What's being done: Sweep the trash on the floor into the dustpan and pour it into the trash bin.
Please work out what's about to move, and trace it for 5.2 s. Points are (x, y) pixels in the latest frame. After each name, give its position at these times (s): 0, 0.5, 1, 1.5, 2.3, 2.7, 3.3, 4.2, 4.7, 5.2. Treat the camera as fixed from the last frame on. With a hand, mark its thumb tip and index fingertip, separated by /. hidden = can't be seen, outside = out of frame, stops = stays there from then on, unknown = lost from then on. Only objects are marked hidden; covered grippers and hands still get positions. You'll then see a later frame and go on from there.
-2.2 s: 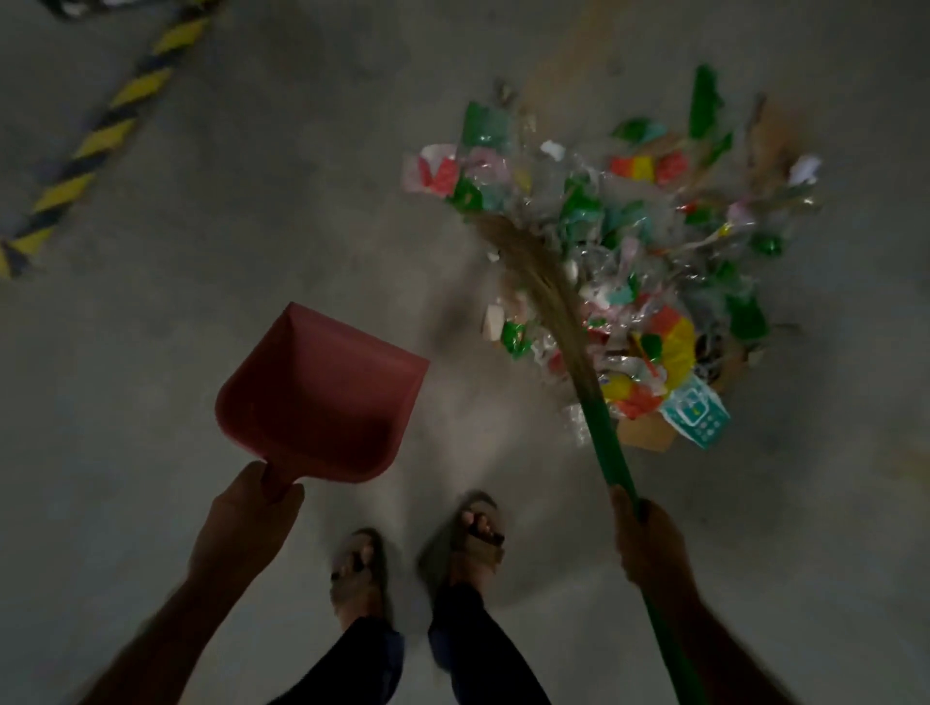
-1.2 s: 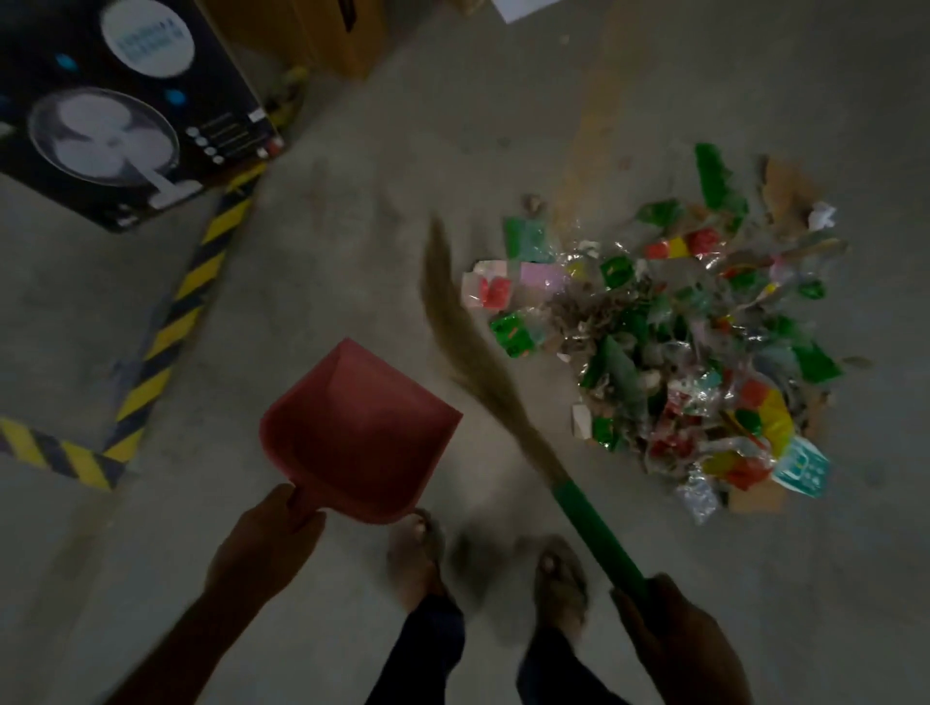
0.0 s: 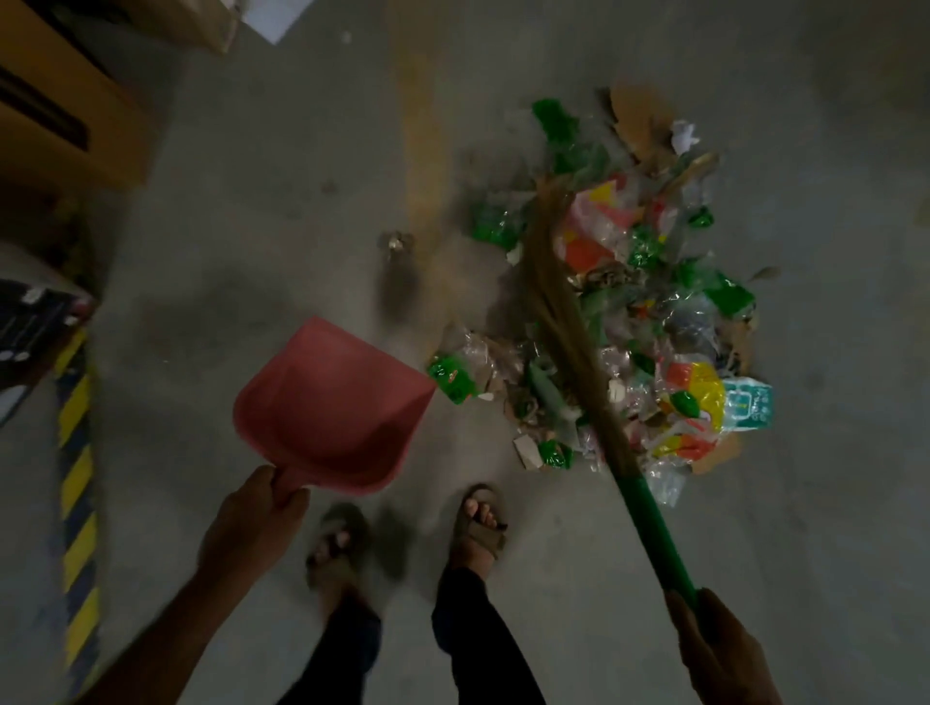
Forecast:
red plastic dustpan: (334, 407) (280, 340) (168, 260) (213, 235) (257, 31) outside outside outside outside outside
grass broom with green handle: (613, 443) (562, 442) (387, 382) (414, 308) (374, 174) (460, 174) (388, 61) (442, 95) outside outside
pile of plastic wrappers and cardboard scraps: (625, 305) (618, 291) (611, 287) (611, 287) (611, 287) (616, 277) (625, 268) (625, 268) (655, 155) outside
left hand: (302, 492)/(283, 504) (241, 410)/(224, 412) (98, 326)/(69, 322) (144, 288)/(131, 284) (194, 74)/(173, 64) outside outside outside outside outside
right hand: (665, 598)/(675, 622) (609, 576)/(628, 611) (379, 542)/(395, 547) (402, 385)/(412, 416) (376, 213)/(389, 238) (419, 197)/(403, 239) (344, 103)/(341, 131) (425, 111)/(432, 143) unknown

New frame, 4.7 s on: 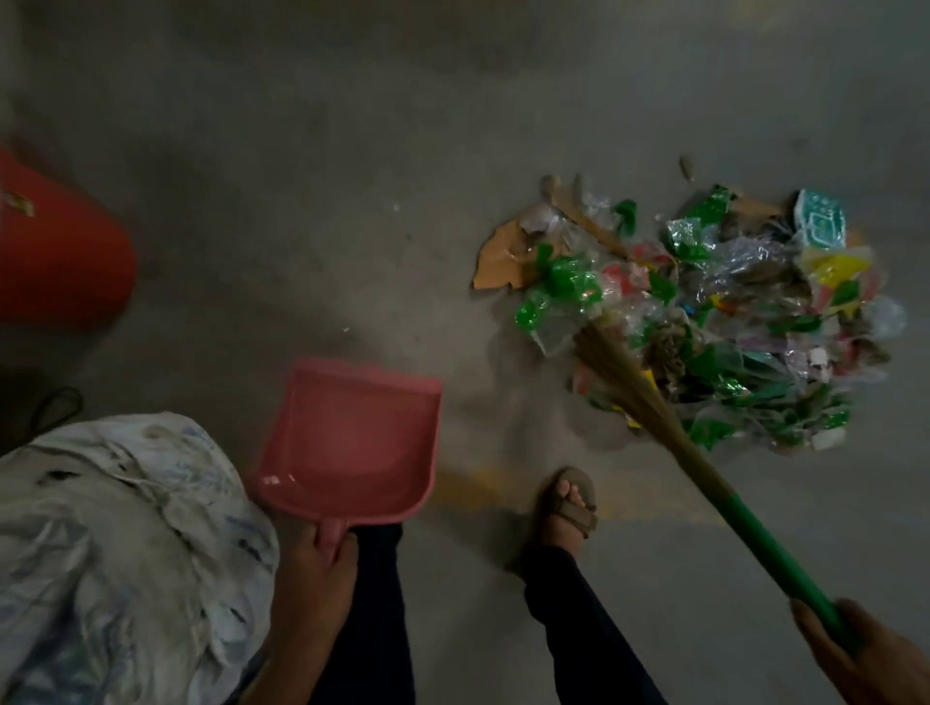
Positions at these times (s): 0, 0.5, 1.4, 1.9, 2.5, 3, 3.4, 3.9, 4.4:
red plastic dustpan: (352, 443) (170, 358) (368, 309) (302, 249) (278, 214) (331, 242) (399, 156) (434, 62) outside
grass broom with green handle: (550, 499) (448, 445) (695, 450) (527, 475) (576, 496) (497, 367) (588, 360) (528, 240) (592, 188)
pile of plastic wrappers and cardboard scraps: (674, 307) (632, 278) (733, 288) (734, 297) (734, 297) (734, 297) (762, 273) (728, 208) (739, 135)
left hand: (346, 536)/(335, 536) (148, 452)/(129, 456) (318, 382)/(307, 379) (258, 332)/(241, 337) (249, 310)/(231, 319) (295, 325)/(277, 318) (347, 231)/(333, 234) (372, 103)/(360, 112) outside

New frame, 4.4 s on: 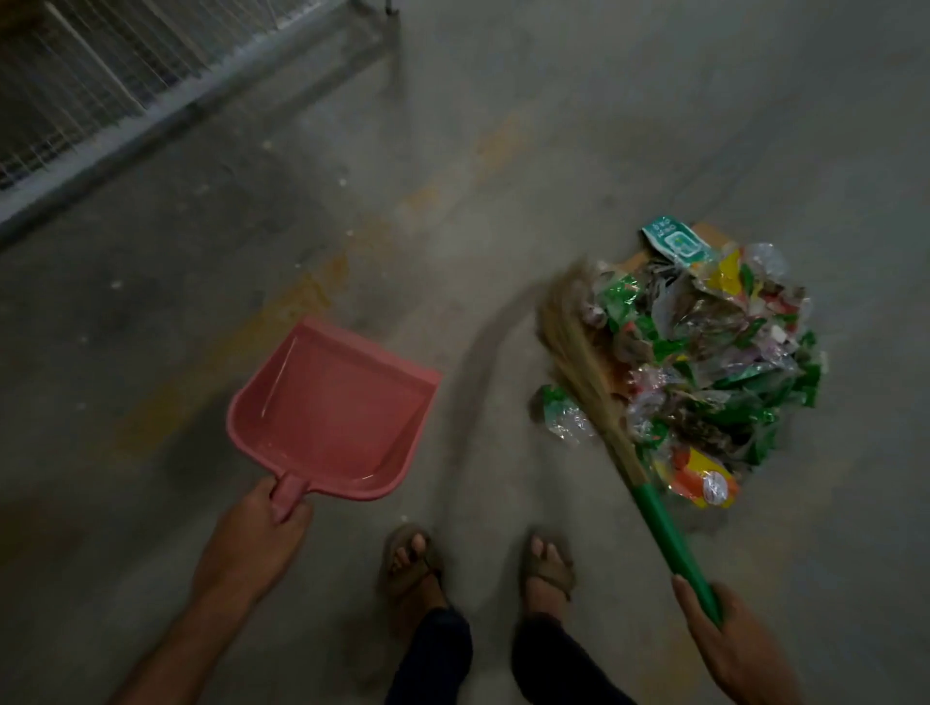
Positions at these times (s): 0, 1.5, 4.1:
red plastic dustpan: (334, 411) hidden (736, 80)
grass broom with green handle: (628, 462) hidden (803, 465)
pile of plastic wrappers and cardboard scraps: (697, 356) hidden (684, 408)

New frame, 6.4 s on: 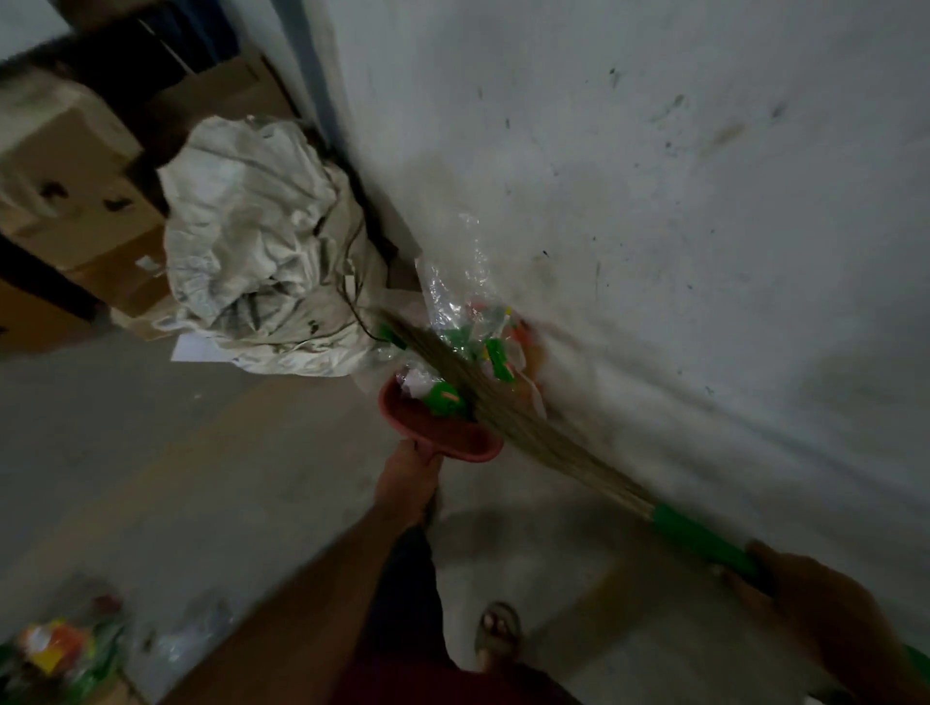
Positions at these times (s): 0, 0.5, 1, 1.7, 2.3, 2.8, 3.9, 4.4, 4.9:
red plastic dustpan: (440, 414) (442, 385) (443, 359) (459, 380) (434, 410) (169, 673) outside outside outside
grass broom with green handle: hidden (554, 410) (540, 432) (576, 441) (557, 422) (334, 535) (129, 663) outside outside

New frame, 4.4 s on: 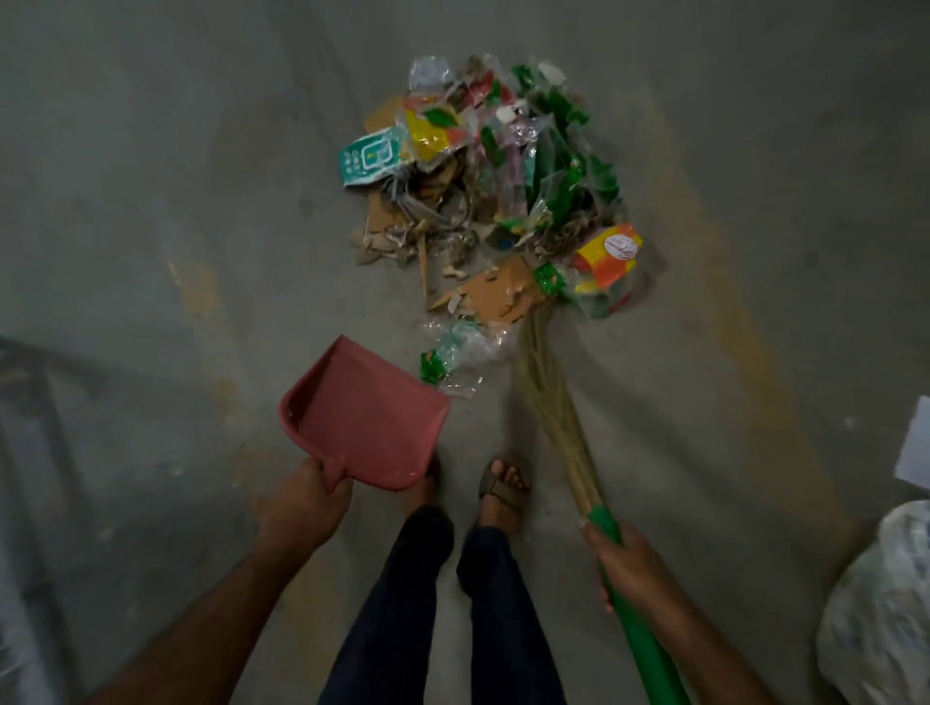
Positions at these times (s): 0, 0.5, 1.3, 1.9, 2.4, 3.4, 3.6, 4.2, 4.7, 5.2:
red plastic dustpan: (363, 414) (314, 417) (375, 392) (431, 343) (456, 321) (455, 318) (459, 313) (445, 323) (393, 325) (220, 377)
grass broom with green handle: (589, 494) (517, 472) (594, 403) (591, 294) (585, 342) (606, 307) (570, 328) (570, 390) (700, 542) outside
pile of plastic wrappers and cardboard scraps: (491, 196) (491, 196) (491, 196) (496, 203) (503, 194) (500, 191) (501, 193) (508, 179) stops
left hand: (348, 476)/(333, 486) (299, 477)/(287, 485) (364, 446)/(348, 449) (415, 376)/(400, 375) (450, 351)/(436, 345) (442, 353)/(431, 344) (447, 347)/(438, 339) (433, 376)/(425, 371) (372, 439)/(355, 431) (164, 544)/(141, 521)
right hand: (583, 525)/(591, 551) (570, 551)/(582, 516) (637, 502)/(655, 494) (640, 351)/(660, 346) (636, 401)/(657, 401) (645, 369)/(663, 371) (619, 378)/(636, 373) (639, 485)/(656, 476) outside outside

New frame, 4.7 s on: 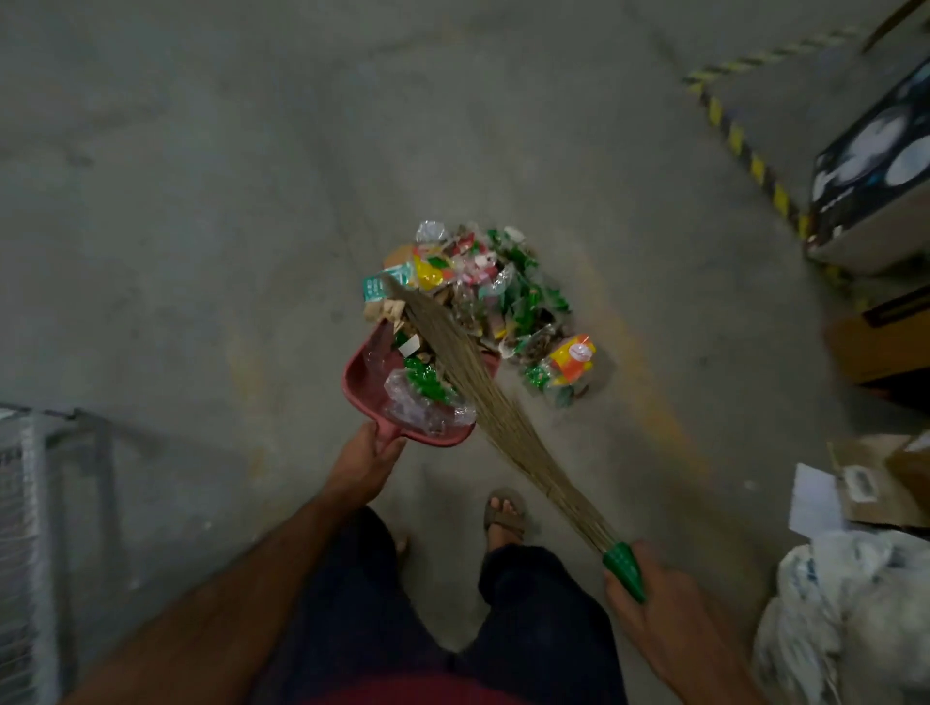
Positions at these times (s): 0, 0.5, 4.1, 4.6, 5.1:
red plastic dustpan: (414, 384) (369, 387) outside (243, 613) (257, 429)
grass broom with green handle: (541, 465) (479, 575) outside outside (450, 455)
left hand: (401, 440)/(391, 438) (336, 451)/(322, 447) outside (201, 683)/(216, 646) (238, 482)/(243, 490)
right hand: (607, 572)/(620, 552) outside outside unknown

